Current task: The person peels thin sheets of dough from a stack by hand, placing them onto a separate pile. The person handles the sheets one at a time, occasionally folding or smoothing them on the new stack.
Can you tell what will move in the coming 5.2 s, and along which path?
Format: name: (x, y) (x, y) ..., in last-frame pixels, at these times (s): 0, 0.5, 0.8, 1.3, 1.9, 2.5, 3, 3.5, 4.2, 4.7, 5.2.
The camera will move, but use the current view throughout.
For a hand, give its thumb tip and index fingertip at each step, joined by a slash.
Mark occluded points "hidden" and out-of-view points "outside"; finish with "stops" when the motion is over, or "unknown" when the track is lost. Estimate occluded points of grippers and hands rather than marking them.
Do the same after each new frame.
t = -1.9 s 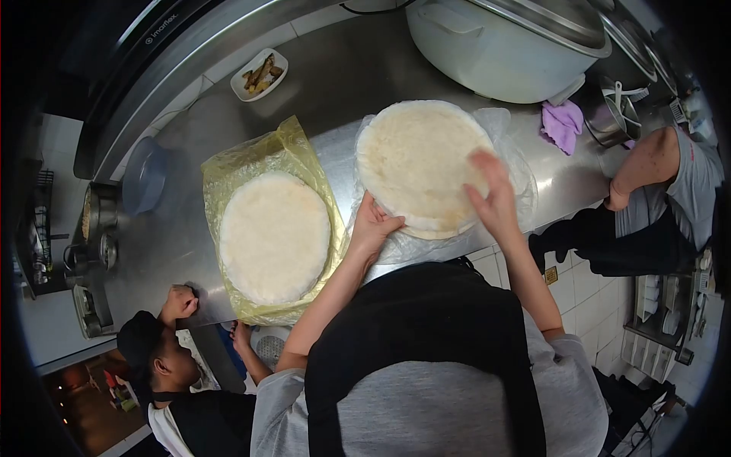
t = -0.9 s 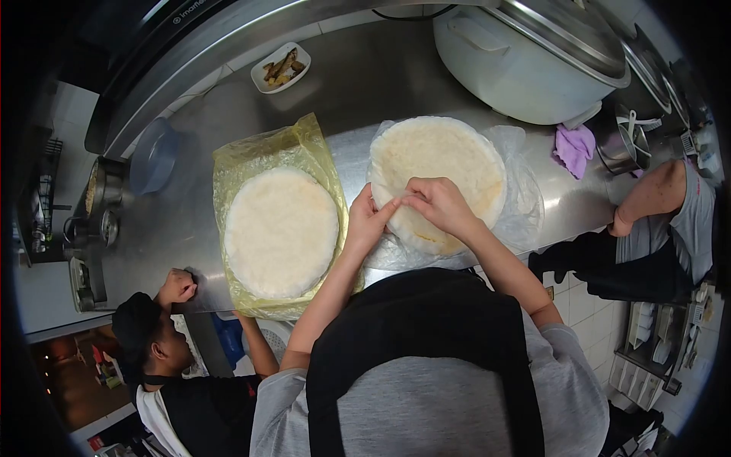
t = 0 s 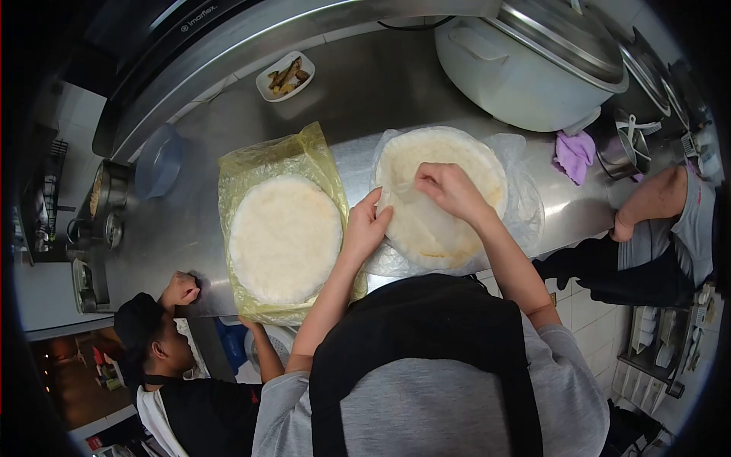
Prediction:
thin round dough sheet: (436, 199) (436, 206) (436, 208) (433, 212) (435, 215) (433, 218) (432, 164) (434, 186) (433, 186) (433, 198) (433, 217)
left hand: (391, 206)/(392, 187) (395, 211)/(391, 195) (395, 196)/(393, 185) (391, 203)/(397, 193) (393, 191)/(395, 172) (394, 196)/(403, 187) (431, 195)/(419, 153) (400, 222)/(393, 197) (388, 192)/(390, 183) (388, 203)/(388, 193) (388, 213)/(388, 203)
right hand: (416, 185)/(421, 181) (411, 194)/(409, 189) (428, 186)/(427, 183) (425, 179)/(428, 177) (426, 184)/(420, 179) (429, 178)/(429, 176) (440, 186)/(437, 180) (427, 186)/(429, 184) (397, 186)/(397, 173) (415, 190)/(419, 186) (415, 194)/(417, 189)

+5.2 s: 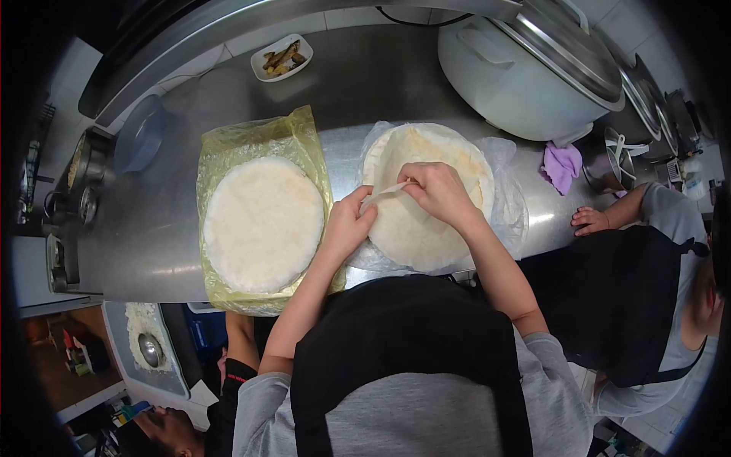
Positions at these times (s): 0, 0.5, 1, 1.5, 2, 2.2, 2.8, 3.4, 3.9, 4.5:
thin round dough sheet: (420, 211) (424, 207) (422, 209) (424, 207) (424, 210) (426, 211) (422, 204) (424, 203) (410, 212) (405, 211)
left hand: (374, 204)/(375, 194) (395, 208)/(400, 175) (431, 205)/(426, 201) (419, 174)/(420, 164) (452, 207)/(448, 188) (451, 193)/(442, 186) (401, 149)/(393, 156) (399, 188)/(382, 155) (356, 178)/(351, 167) (370, 194)/(367, 176)
right hand: (405, 186)/(407, 182) (464, 179)/(464, 176) (444, 247)/(443, 238) (453, 237)/(452, 232) (482, 212)/(487, 201) (481, 200)/(497, 183) (469, 206)/(480, 187) (485, 202)/(495, 182) (388, 194)/(385, 177) (388, 171)/(390, 157)

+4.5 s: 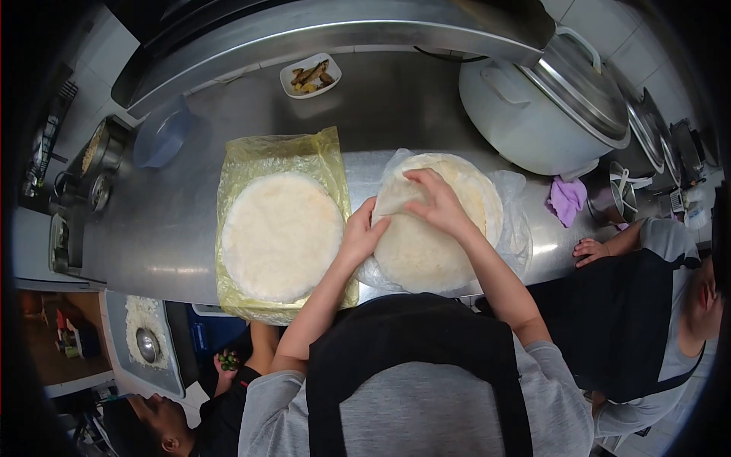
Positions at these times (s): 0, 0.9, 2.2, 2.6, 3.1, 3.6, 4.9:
left hand: (389, 217)/(387, 200) (389, 221)/(386, 203) (427, 231)/(434, 197) (427, 178)/(416, 172) (426, 162)/(417, 139) (444, 180)/(435, 174) (446, 174)/(433, 166)
right hand: (408, 198)/(411, 184) (411, 194)/(412, 189) (452, 211)/(455, 201) (448, 226)/(448, 223) (456, 213)/(454, 209) (466, 202)/(463, 198) (464, 202)/(463, 199)

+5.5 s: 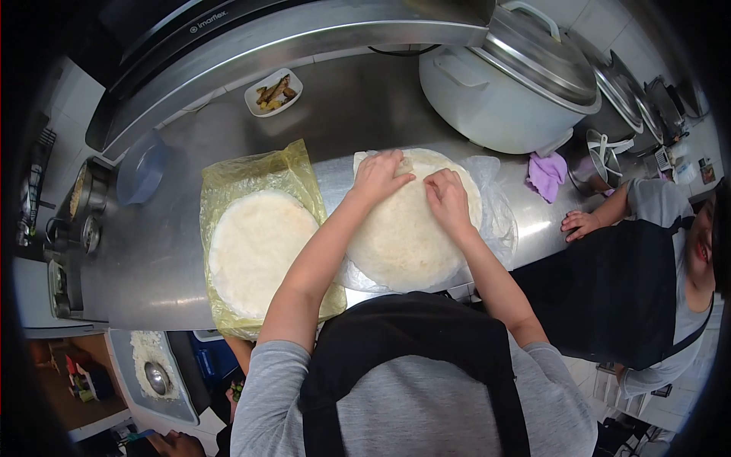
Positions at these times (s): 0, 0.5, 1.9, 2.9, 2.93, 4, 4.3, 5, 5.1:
thin round dough sheet: (405, 226) (404, 222) (385, 203) (338, 212) (322, 209) (258, 259) (265, 255) stops
left hand: (411, 169)/(399, 157) (386, 151)/(373, 151) (376, 165)/(375, 164) (283, 204)/(272, 184) (263, 201)/(251, 181) (253, 321)/(250, 304) (253, 265)/(226, 248) (359, 226)/(353, 204) (362, 220)/(361, 197)
right hand: (429, 187)/(428, 181) (424, 186)/(423, 178) (391, 181)/(389, 161) (371, 164)/(364, 152) (358, 161)/(350, 149) (318, 267)/(313, 260) (324, 296)/(299, 267) (452, 188)/(457, 187) (461, 179)/(467, 179)

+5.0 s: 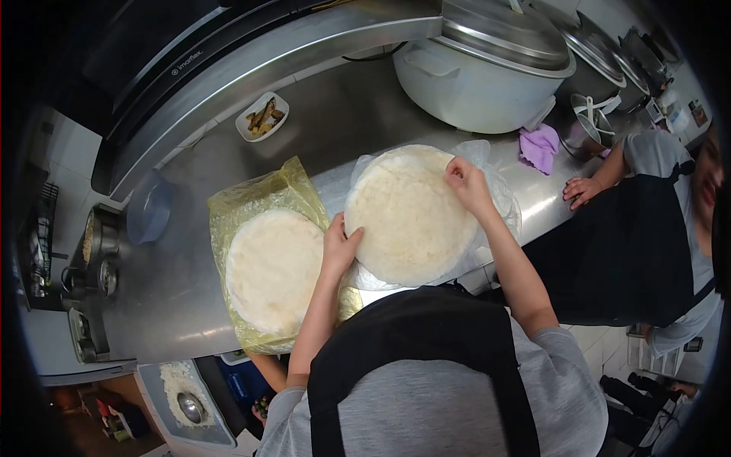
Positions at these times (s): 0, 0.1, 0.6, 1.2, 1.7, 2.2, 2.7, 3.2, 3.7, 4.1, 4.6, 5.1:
thin bunch of round dough sheets: (409, 215) (410, 214) (408, 196) (406, 193) (406, 195) (408, 199) (410, 206) (407, 209) (416, 203) (412, 206) (410, 210) (432, 155)
left hand: (363, 229)/(354, 209) (364, 222)/(360, 201) (362, 230)/(375, 220) (394, 245)/(383, 220) (393, 240)/(382, 220) (399, 247)/(392, 227) (385, 236)/(386, 228) (390, 232)/(385, 217) (391, 229)/(389, 227) (386, 221)/(378, 204) (399, 235)/(404, 237) (387, 219)/(406, 216)
right hand: (446, 177)/(450, 175) (453, 167)/(458, 165) (477, 226)/(482, 212) (412, 246)/(411, 238) (416, 241)/(413, 234) (406, 225)/(409, 227) (403, 233)/(404, 226) (400, 224)/(399, 224) (400, 216)/(401, 213) (397, 229)/(396, 221) (415, 218)/(412, 204) (447, 154)/(422, 132)

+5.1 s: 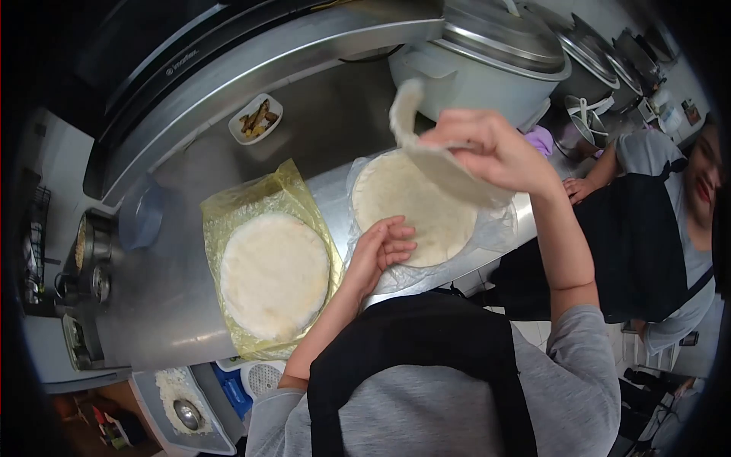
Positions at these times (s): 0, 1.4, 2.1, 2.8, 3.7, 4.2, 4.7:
thin bunch of round dough sheets: (443, 160) (397, 212) (402, 213) (404, 214) (402, 203) (401, 215) (402, 213)
left hand: (385, 223)/(404, 219) (365, 236)/(369, 238) (378, 249)/(383, 245) (381, 238)/(372, 231) (357, 199)/(383, 196) (357, 245)/(380, 251) (364, 253)/(376, 255)
right hand: (450, 157)/(425, 135) (377, 244)/(379, 233) (389, 243)/(393, 241) (385, 229)/(391, 228) (471, 243)/(462, 235) (393, 270)/(391, 249) (384, 271)/(390, 253)

